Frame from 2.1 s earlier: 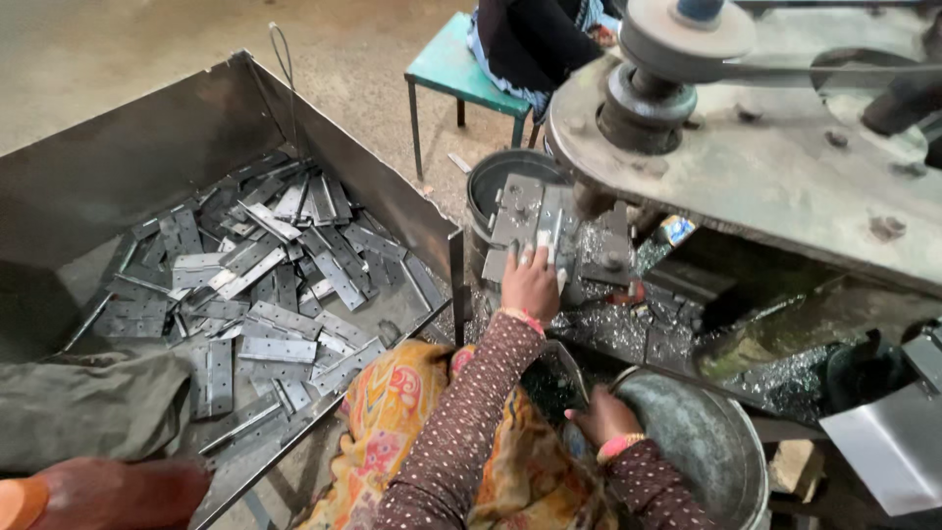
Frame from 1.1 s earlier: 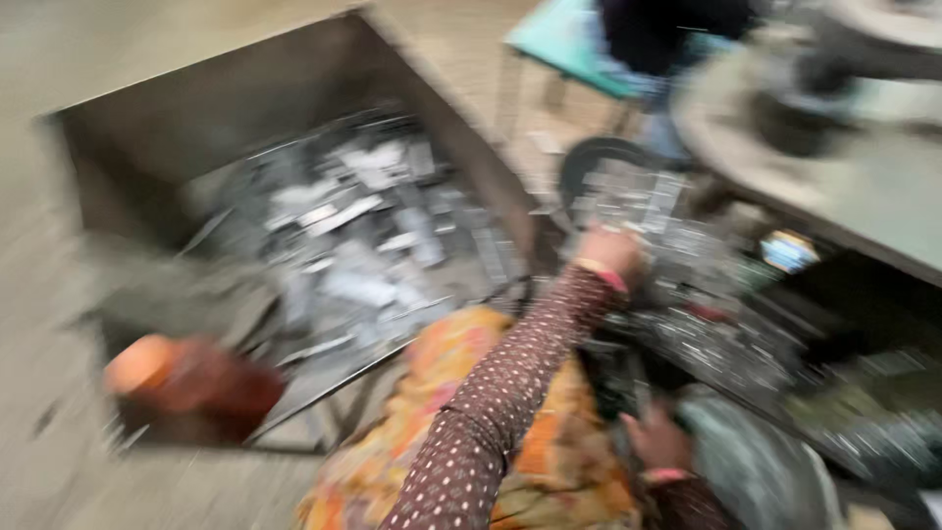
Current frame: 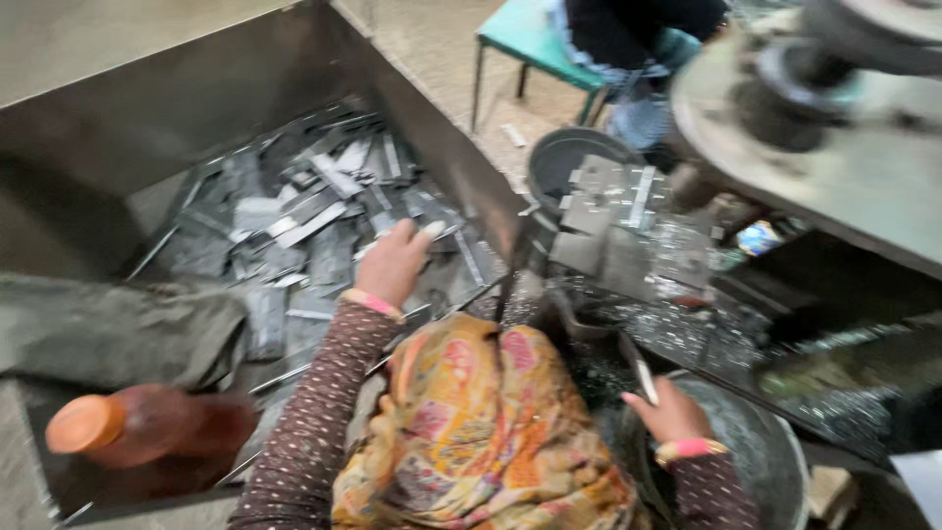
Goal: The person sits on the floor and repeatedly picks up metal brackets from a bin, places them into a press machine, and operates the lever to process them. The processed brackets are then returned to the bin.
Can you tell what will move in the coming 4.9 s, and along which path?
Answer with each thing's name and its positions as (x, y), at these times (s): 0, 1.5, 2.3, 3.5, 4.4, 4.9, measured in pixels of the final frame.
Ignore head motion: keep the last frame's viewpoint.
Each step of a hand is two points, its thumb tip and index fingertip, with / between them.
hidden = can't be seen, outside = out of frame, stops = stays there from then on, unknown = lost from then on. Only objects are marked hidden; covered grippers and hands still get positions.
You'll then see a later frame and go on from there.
curved metal press lever: (626, 347) (616, 361) (610, 366) (624, 344) (642, 356) (629, 354)
steel hinge bracket: (419, 244) (639, 250) (626, 232) (635, 217) (595, 247) (627, 246)
left hand: (414, 257)/(433, 233) (617, 288)/(612, 272) (613, 270)/(604, 255) (617, 270)/(619, 260) (622, 272)/(594, 235) (628, 283)/(614, 267)
right hand: (628, 397)/(655, 399) (608, 401)/(635, 396) (601, 408)/(621, 401) (644, 364)/(677, 352) (671, 357)/(710, 346) (646, 360)/(683, 351)

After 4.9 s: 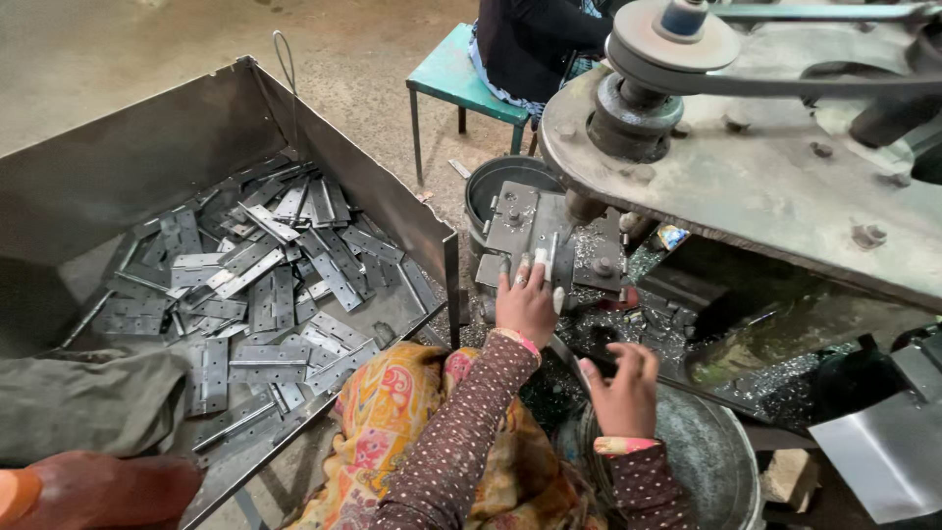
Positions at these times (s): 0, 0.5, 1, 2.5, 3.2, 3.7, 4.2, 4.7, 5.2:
curved metal press lever: (568, 358) (577, 360) (576, 363) (566, 373) (582, 344) (581, 344) (560, 352) (574, 355) (569, 365)
steel hinge bracket: (549, 256) (549, 250) (556, 239) (553, 213) (554, 204) stops
steel hinge bracket: (269, 361) (269, 361) (269, 361) (269, 361) (269, 361) (285, 363) (474, 253) (552, 271) (552, 248)
left hand: (557, 291)/(545, 278) (546, 301)/(549, 268) (552, 279)/(549, 264) (550, 258)/(547, 252) (272, 378)/(284, 327) (282, 355)/(289, 340) (470, 287)/(453, 257) (555, 308)/(548, 284) (557, 288)/(544, 270)
right hand: (585, 362)/(619, 349) (569, 398)/(595, 377) (571, 403)/(598, 387) (567, 421)/(594, 409) (599, 396)/(630, 395) (598, 394)/(627, 392) (568, 400)/(596, 396) (570, 391)/(601, 381) (567, 402)/(591, 394)

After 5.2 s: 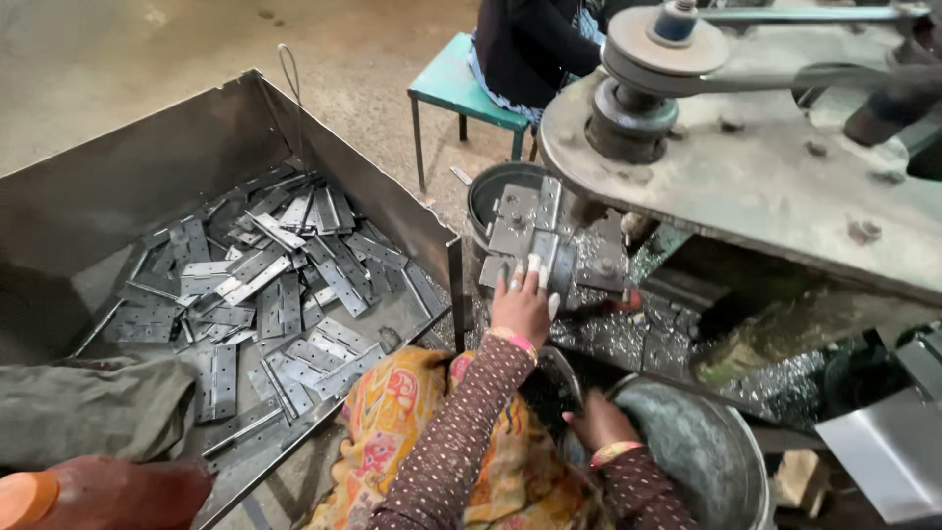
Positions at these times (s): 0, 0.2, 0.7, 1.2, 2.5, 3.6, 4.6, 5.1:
steel hinge bracket: (548, 258) (549, 260) (551, 248) (555, 237) (558, 310) (550, 272) (554, 238) (554, 232)
left hand: (553, 298)/(541, 280) (547, 302)/(542, 282) (552, 281)/(538, 267) (560, 279)/(548, 268) (547, 332)/(552, 310) (558, 305)/(545, 289) (555, 278)/(550, 267) (551, 281)/(547, 278)
right hand: (565, 413)/(589, 405) (572, 406)/(597, 398) (570, 394)/(600, 392) (574, 408)/(602, 401) (607, 360)/(636, 349) (578, 393)/(607, 379) (569, 402)/(599, 393) (573, 407)/(602, 400)

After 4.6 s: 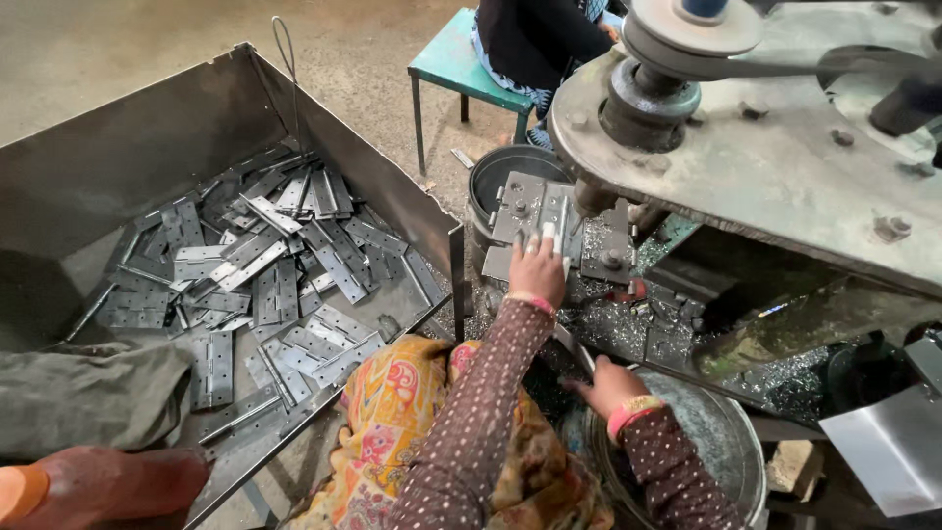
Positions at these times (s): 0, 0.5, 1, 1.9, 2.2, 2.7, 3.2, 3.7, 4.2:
curved metal press lever: (573, 347) (577, 350) (580, 349) (595, 339) (586, 347) (577, 355) (574, 373) (571, 363) (571, 358)
steel hinge bracket: (558, 218) (558, 212) (563, 199) (563, 199) (563, 199) (563, 199) (563, 199) (563, 199) hidden
steel hinge bracket: (312, 346) (312, 346) (312, 341) (312, 332) (345, 296) (565, 260) (563, 254) (556, 234) (558, 219)
left hand: (559, 260)/(553, 248) (554, 263)/(549, 259) (505, 264)/(510, 248) (326, 326)/(321, 308) (369, 293)/(381, 283) (573, 319)/(569, 294) (549, 300)/(546, 293) (559, 272)/(545, 259) (559, 265)/(552, 255)
right hand: (570, 385)/(601, 375) (574, 389)/(603, 382) (584, 395)/(611, 399) (607, 386)/(636, 389) (589, 388)/(616, 380) (570, 393)/(602, 382) (573, 413)/(597, 409) (570, 405)/(596, 396) (566, 401)/(596, 390)

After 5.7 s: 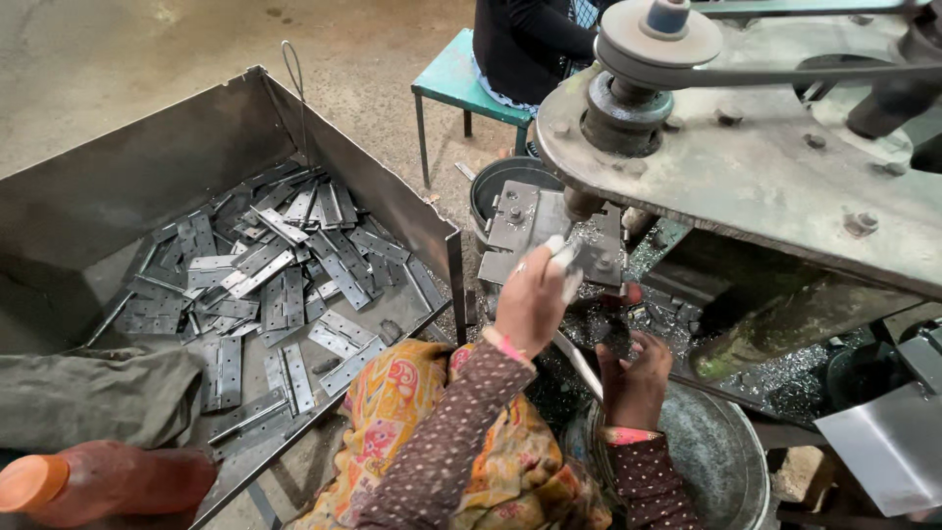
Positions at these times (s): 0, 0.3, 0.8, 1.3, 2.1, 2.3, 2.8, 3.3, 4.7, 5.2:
curved metal press lever: (577, 361) (577, 361) (569, 357) (568, 359) (574, 359) (569, 371) (569, 374) (568, 375) (564, 356) (569, 337)
steel hinge bracket: (556, 256) (533, 247) (545, 258) (545, 252) (543, 259) (545, 260) (544, 258) (547, 242) (551, 207) (551, 207)
left hand: (576, 276)/(565, 264) (554, 282)/(546, 270) (554, 301)/(542, 293) (548, 296)/(542, 291) (553, 308)/(547, 301) (551, 307)/(549, 297) (550, 310)/(547, 301) (547, 284)/(544, 275) (523, 281)/(519, 278) (341, 320)/(329, 311)
right hand: (601, 348)/(635, 335) (596, 352)/(631, 338) (585, 357)/(616, 344) (563, 399)/(591, 378) (565, 396)/(594, 375) (566, 406)/(594, 394) (565, 410)/(590, 393) (566, 409)/(589, 393) (572, 393)/(583, 392) (601, 362)/(633, 350)

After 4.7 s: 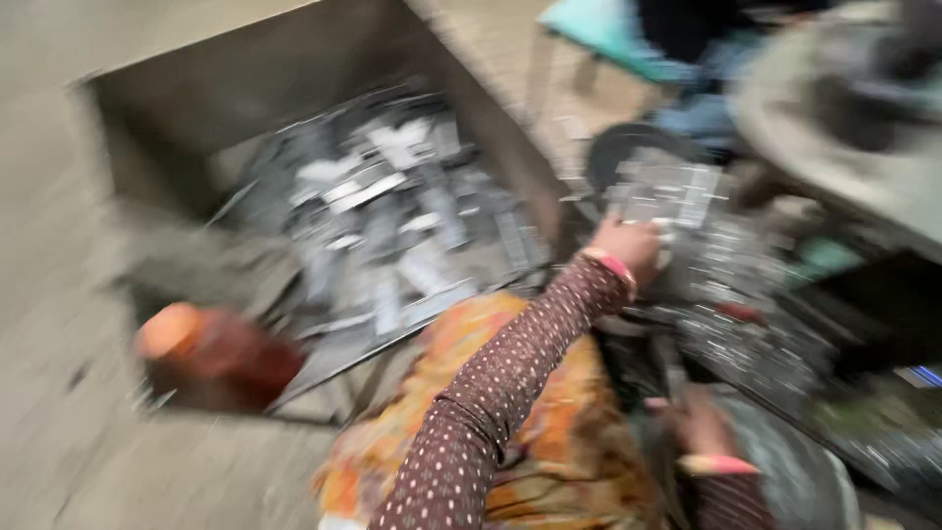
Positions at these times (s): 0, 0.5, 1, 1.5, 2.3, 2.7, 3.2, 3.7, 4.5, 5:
curved metal press lever: (667, 361) (686, 345) (683, 341) (688, 347) (674, 357) (653, 381) (657, 373) (650, 380) (669, 356) (672, 364)
steel hinge bracket: (427, 268) (427, 268) (441, 262) (454, 263) (709, 258) (707, 250) (704, 232) (707, 236) (714, 212) (713, 215)
left hand: (647, 270)/(642, 265) (434, 258)/(424, 246) (447, 255)/(434, 240) (445, 252)/(450, 234) (678, 304)/(670, 281) (675, 293)/(673, 282) (679, 272)/(667, 259) (680, 275)/(669, 262) (685, 259)/(682, 248) (677, 264)/(677, 259)
right hand: (662, 400)/(673, 402) (712, 380)/(752, 378) (710, 380)/(743, 372) (708, 383)/(734, 375) (663, 387)/(697, 384) (647, 419)/(673, 413) (650, 413)/(677, 413) (644, 419)/(663, 418) (657, 395)/(694, 395) (672, 390)/(702, 391)

